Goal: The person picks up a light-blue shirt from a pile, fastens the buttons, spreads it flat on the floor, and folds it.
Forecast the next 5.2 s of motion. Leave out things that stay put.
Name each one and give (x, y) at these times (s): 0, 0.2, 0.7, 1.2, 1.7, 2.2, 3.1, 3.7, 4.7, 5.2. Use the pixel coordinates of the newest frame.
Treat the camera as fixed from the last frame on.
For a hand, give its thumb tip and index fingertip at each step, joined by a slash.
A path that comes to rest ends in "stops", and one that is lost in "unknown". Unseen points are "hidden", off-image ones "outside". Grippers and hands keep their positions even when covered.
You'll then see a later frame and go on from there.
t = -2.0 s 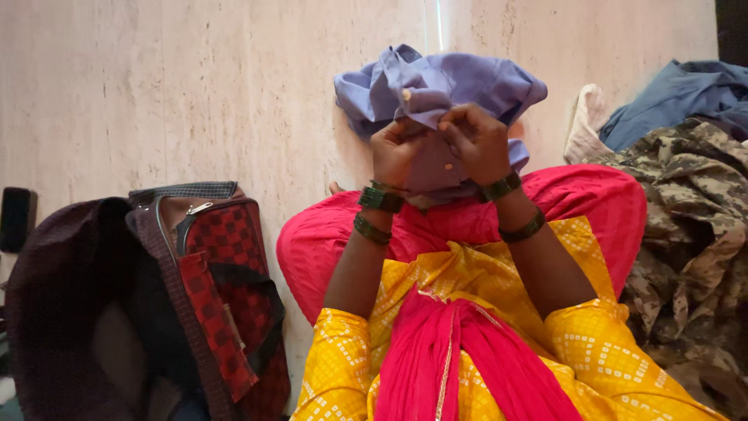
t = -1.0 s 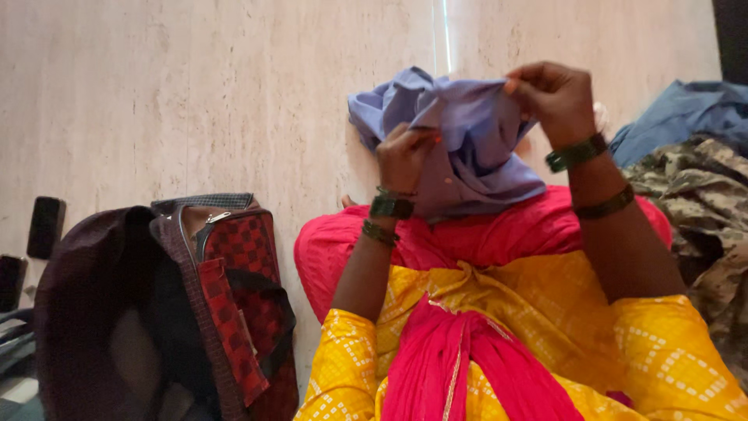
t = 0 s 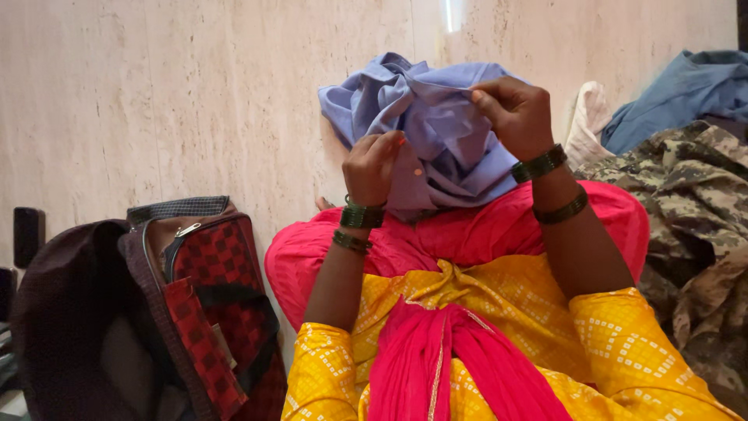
left hand: (399, 142)/(398, 133) (404, 146)/(403, 133) (412, 165)/(420, 153) (413, 165)/(411, 159) (422, 159)/(423, 155) (440, 164)/(441, 158) (424, 157)/(424, 147) (422, 153)/(422, 144) (422, 150)/(397, 149) (420, 151)/(398, 157)
right hand: (476, 96)/(474, 92) (487, 92)/(486, 78) (493, 100)/(499, 95) (455, 137)/(447, 128) (442, 150)/(444, 138) (455, 154)/(451, 141) (437, 166)/(433, 154) (431, 154)/(441, 133) (431, 150)/(440, 140) (430, 152)/(439, 151)

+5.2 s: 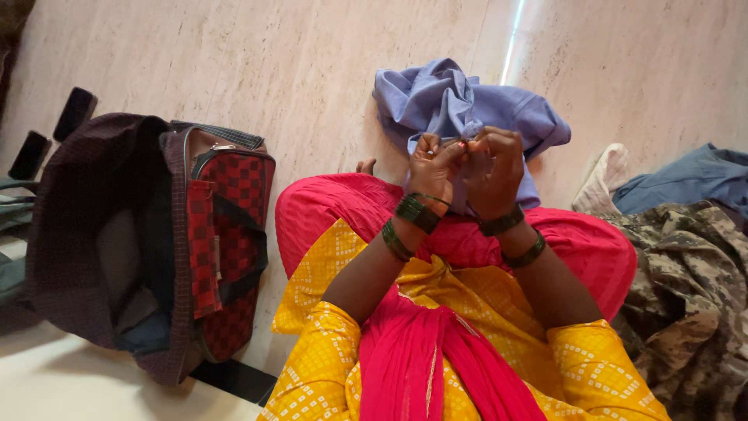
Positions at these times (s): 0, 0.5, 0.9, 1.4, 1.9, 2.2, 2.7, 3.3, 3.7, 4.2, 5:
light-blue button-up shirt: (467, 126) (473, 129) (481, 138) (476, 137) (480, 134) (481, 140) (484, 140) (491, 135) (489, 146) (482, 146) (482, 146)
left hand: (459, 146)/(437, 146) (464, 145)/(458, 143) (478, 158)/(467, 140) (474, 168)/(468, 156) (450, 139)/(453, 140) (432, 131)/(432, 134) (465, 146)/(450, 132) (459, 151)/(455, 149) (476, 183)/(476, 173) (470, 178)/(470, 173) (471, 179)/(472, 175)
right hand: (473, 143)/(482, 143) (479, 144)/(486, 143) (516, 133)/(512, 136) (527, 99)/(526, 101) (500, 105)/(502, 91) (506, 145)/(509, 142) (509, 124)/(520, 105) (525, 115)/(527, 111) (520, 162)/(534, 164) (480, 177)/(486, 173) (484, 177)/(481, 178)

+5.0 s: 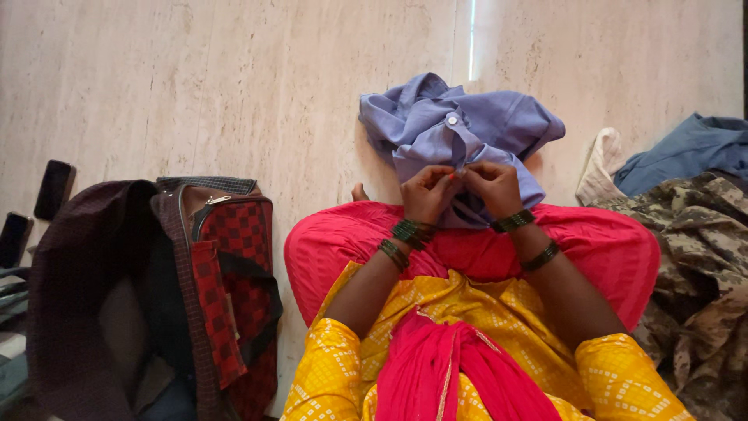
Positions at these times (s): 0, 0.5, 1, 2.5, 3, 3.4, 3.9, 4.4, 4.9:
light-blue button-up shirt: (457, 143) (458, 143) (459, 144) (461, 133) (472, 144) (463, 142) (460, 155) (456, 165) (452, 163)
left hand: (452, 176)/(452, 172) (455, 180)/(454, 173) (451, 174)/(452, 171) (457, 165)/(447, 152) (420, 150)/(427, 145) (473, 220)/(475, 222) (423, 159)/(413, 146) (407, 144)/(400, 133) (390, 145)/(381, 136)
right hand: (465, 172)/(462, 174) (458, 178)/(469, 174) (460, 176)/(470, 173) (504, 117)/(501, 119) (516, 94)/(509, 93) (479, 163)/(491, 129) (448, 210)/(448, 189) (452, 165)/(454, 152) (468, 111)/(473, 97)

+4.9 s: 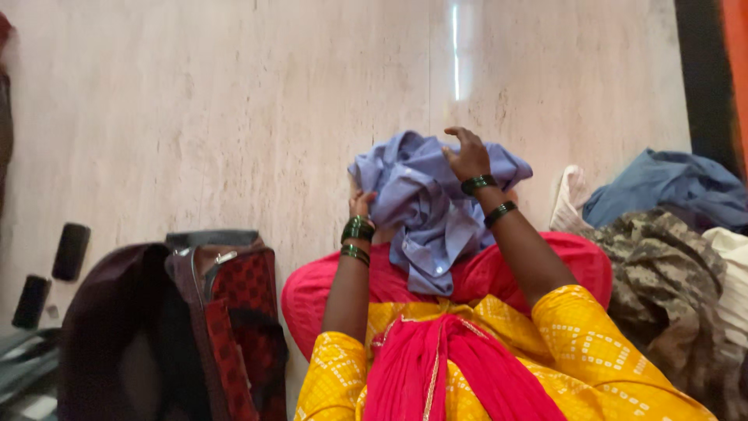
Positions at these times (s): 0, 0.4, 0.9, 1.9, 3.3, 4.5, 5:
light-blue button-up shirt: (432, 201) (428, 205) (424, 174) (410, 172) (409, 196) (420, 198) (420, 199)
left hand: (371, 188)/(363, 179) (378, 179)/(360, 179) (349, 150)/(337, 136) (335, 119)/(303, 102) (348, 167)/(344, 186) (386, 190)/(363, 165) (390, 189)/(367, 170)
right hand: (442, 153)/(446, 140) (454, 194)/(457, 170) (504, 142)/(496, 123) (488, 114)/(489, 105) (438, 174)/(415, 175) (483, 162)/(468, 154) (483, 164)/(468, 157)

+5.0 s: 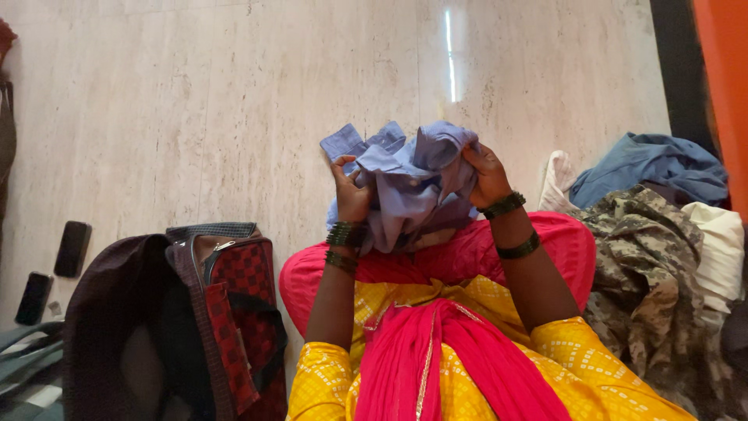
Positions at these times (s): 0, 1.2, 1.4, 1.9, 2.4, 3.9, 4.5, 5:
light-blue button-up shirt: (407, 184) (412, 183) (412, 185) (430, 146) (434, 149) (415, 163) (420, 172) (417, 158)
left hand: (377, 174)/(353, 156) (362, 176)/(363, 167) (352, 173)/(355, 166) (351, 121)/(360, 100) (356, 133)/(381, 94) (373, 132)/(368, 109) (332, 137)/(328, 119) (377, 127)/(352, 99)
right hand: (469, 146)/(454, 140) (478, 143)/(464, 137) (481, 145)/(474, 134) (534, 99)/(534, 82) (550, 97)/(523, 80) (470, 131)/(469, 127) (517, 108)/(516, 108) (485, 92)/(505, 89)

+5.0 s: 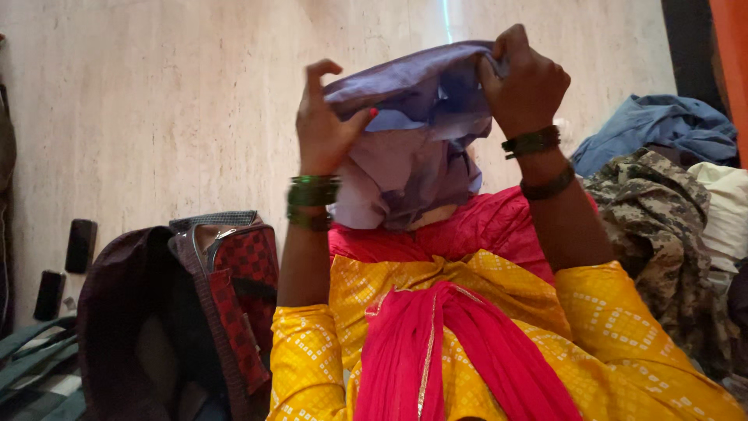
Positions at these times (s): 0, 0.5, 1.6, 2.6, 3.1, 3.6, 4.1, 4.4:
light-blue button-up shirt: (409, 134) (412, 140) (398, 156) (447, 93) (401, 112) (380, 138) (377, 140) (372, 140)
left hand: (365, 104)/(335, 76) (349, 103)/(348, 88) (362, 161)/(357, 154) (305, 126)/(296, 124) (297, 157)/(284, 164) (289, 157)/(269, 161) (348, 153)/(343, 124) (396, 182)/(388, 160)
right hand: (479, 56)/(500, 51) (479, 74)/(485, 57) (417, 164)/(425, 137) (466, 47)/(490, 12) (420, 147)/(424, 142) (409, 147)/(419, 135) (461, 150)/(451, 145) (455, 118)/(460, 127)

